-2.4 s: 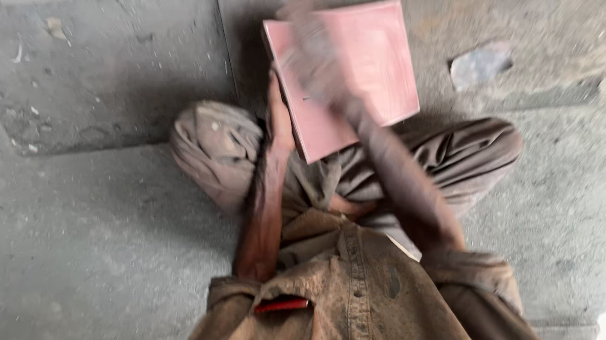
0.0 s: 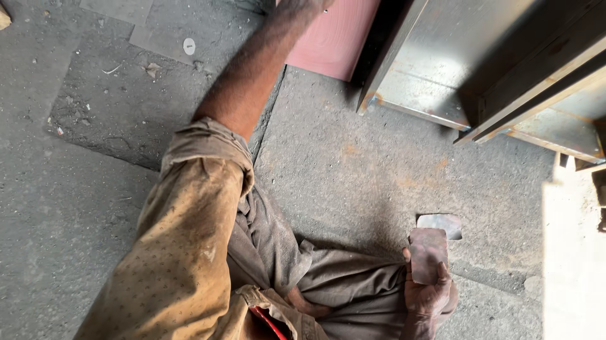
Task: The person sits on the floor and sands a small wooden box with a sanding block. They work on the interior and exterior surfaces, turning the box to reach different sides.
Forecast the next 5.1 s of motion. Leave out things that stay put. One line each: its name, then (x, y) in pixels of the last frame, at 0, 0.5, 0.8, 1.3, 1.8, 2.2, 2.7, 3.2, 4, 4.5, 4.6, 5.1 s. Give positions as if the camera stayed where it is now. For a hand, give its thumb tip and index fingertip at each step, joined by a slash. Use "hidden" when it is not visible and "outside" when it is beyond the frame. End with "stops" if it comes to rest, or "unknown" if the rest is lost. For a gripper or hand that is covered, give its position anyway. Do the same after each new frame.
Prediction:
metal drawer box with pink front: (454, 52) (454, 52) (518, 54) outside (579, 156) outside outside (473, 337) (509, 308) (506, 331) (506, 325) (502, 291)
brown sandpaper piece: (428, 255) (426, 246) (421, 239) (423, 231) (435, 237) (514, 308) outside hidden hidden outside hidden hidden
right hand: (445, 265)/(434, 248) (432, 252)/(433, 237) (427, 247)/(428, 233) (426, 237)/(428, 224) (437, 245)/(447, 225) (513, 329)/(567, 308) outside (578, 263)/outside (431, 215)/(533, 192) (532, 293)/(584, 276) (510, 290)/(590, 276) (378, 249)/(428, 213)

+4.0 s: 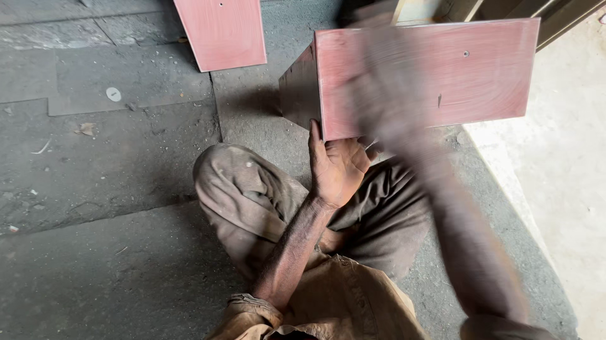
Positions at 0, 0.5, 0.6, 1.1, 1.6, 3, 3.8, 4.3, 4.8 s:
metal drawer box with pink front: (417, 76) (419, 78) (418, 78) (414, 79) (411, 80) (411, 88) (412, 97) (411, 64) (389, 74)
brown sandpaper piece: hidden (516, 104) hidden hidden hidden (498, 105) hidden hidden hidden
left hand: (310, 129)/(357, 107) (310, 133)/(357, 104) (312, 124)/(362, 105) (293, 151)/(338, 122) (308, 134)/(349, 116) (304, 142)/(342, 114) (302, 148)/(339, 118) (326, 121)/(369, 91) (325, 107)/(370, 76)
right hand: (361, 83)/(399, 27) (444, 108)/(460, 80) (430, 108)/(461, 75) (344, 128)/(358, 80) (326, 99)/(336, 49) (460, 91)/(503, 58) (454, 54)/(485, 12) (488, 39)/(507, 12) (467, 71)/(466, 56)

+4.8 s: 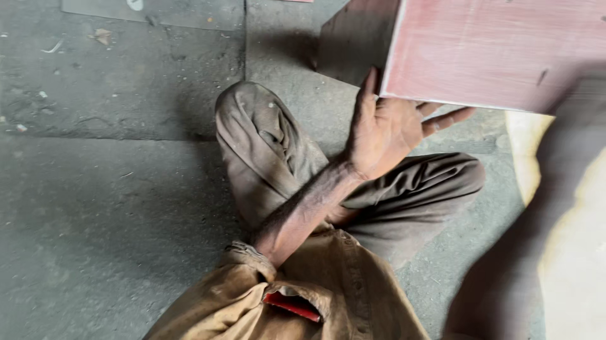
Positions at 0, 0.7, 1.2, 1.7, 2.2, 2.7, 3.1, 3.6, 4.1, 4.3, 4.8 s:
metal drawer box with pink front: (473, 52) (509, 30) (505, 24) (497, 28) (489, 36) (484, 35) (499, 28) (486, 11) (503, 12) (533, 11) (503, 11)
brown sandpaper piece: hidden hidden (590, 60) hidden hidden hidden hidden (534, 51) outside outside outside
left hand: (369, 73)/(433, 46) (345, 53)/(422, 30) (354, 63)/(421, 48) (366, 66)/(429, 59) (343, 63)/(405, 51) (333, 79)/(395, 45) (334, 69)/(411, 46) (357, 41)/(428, 40) (371, 54)/(422, 43) (372, 53)/(421, 39) (349, 46)/(427, 37)
right hand: (556, 68)/(562, 48) (411, 83)/(436, 24) (537, 51)/outside outside (467, 56)/(516, 3) (554, 77)/outside (361, 117)/(406, 50) (486, 114)/(540, 57) (358, 70)/outside outside outside

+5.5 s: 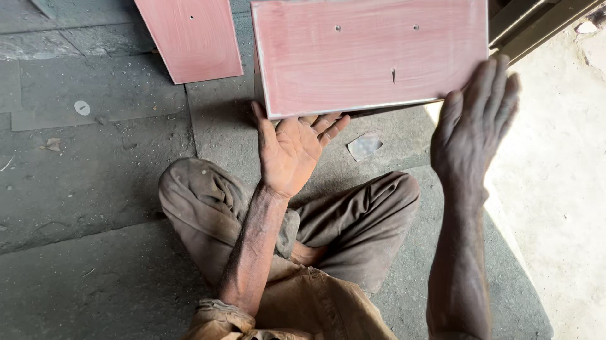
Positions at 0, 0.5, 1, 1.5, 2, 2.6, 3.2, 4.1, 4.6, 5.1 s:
metal drawer box with pink front: (369, 57) (356, 55) (306, 52) (242, 47) (191, 42) (180, 34) (179, 23) (173, 14) (163, 11) (164, 21)
brown sandpaper piece: (414, 36) (459, 72) (494, 99) (379, 100) outside (241, 23) (252, 48) (240, 48) (218, 25) outside
left hand: (249, 113)/(310, 84) (346, 201)/(325, 127) unknown
right hand: (418, 88)/(448, 43) (424, 101)/(464, 53) (484, 128)/(515, 96) (380, 129)/(392, 88) (260, 66)/outside (248, 111)/(237, 49) (261, 97)/(244, 39) (250, 87)/(231, 31) (213, 58)/outside (234, 33)/outside

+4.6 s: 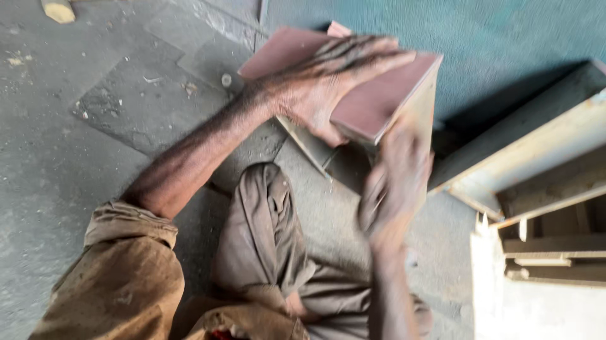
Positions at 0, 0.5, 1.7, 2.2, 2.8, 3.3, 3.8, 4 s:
metal drawer box with pink front: (360, 99) (356, 103) (350, 93) (355, 118) (347, 137) (335, 132) (305, 121) (318, 127)
brown sandpaper piece: (400, 137) (426, 92) (408, 117) (436, 167) hidden hidden hidden hidden
left hand: (337, 143)/(405, 58) (338, 142)/(402, 60) (339, 137)/(392, 43) (324, 143)/(362, 64) (294, 149)/(338, 75) (256, 149)/(319, 71) (223, 124)/(251, 93) (248, 127)/(279, 85)
right hand: (383, 151)/(400, 111) (400, 144)/(413, 107) (394, 143)/(404, 100) (409, 221)/(426, 185) (411, 188)/(421, 184) (408, 197)/(399, 195) (387, 233)/(398, 211) (385, 225)/(395, 214)

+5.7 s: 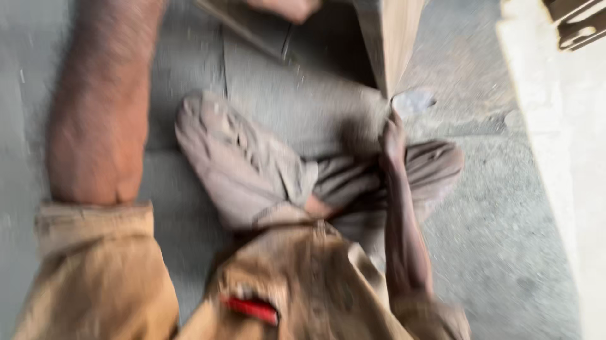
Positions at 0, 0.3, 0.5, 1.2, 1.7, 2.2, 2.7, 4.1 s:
metal drawer box with pink front: hidden hidden hidden (444, 8) outside (265, 102) (238, 95) hidden
brown sandpaper piece: (391, 111) (443, 128) (452, 117) hidden hidden (436, 137) hidden (258, 157)
right hand: (385, 119)/(390, 102) (443, 130)/(461, 122) (453, 126)/(482, 114) (467, 46)/(464, 29) (431, 87)/(454, 65) (428, 151)/(440, 134) (393, 141)/(399, 119) (275, 191)/(257, 156)

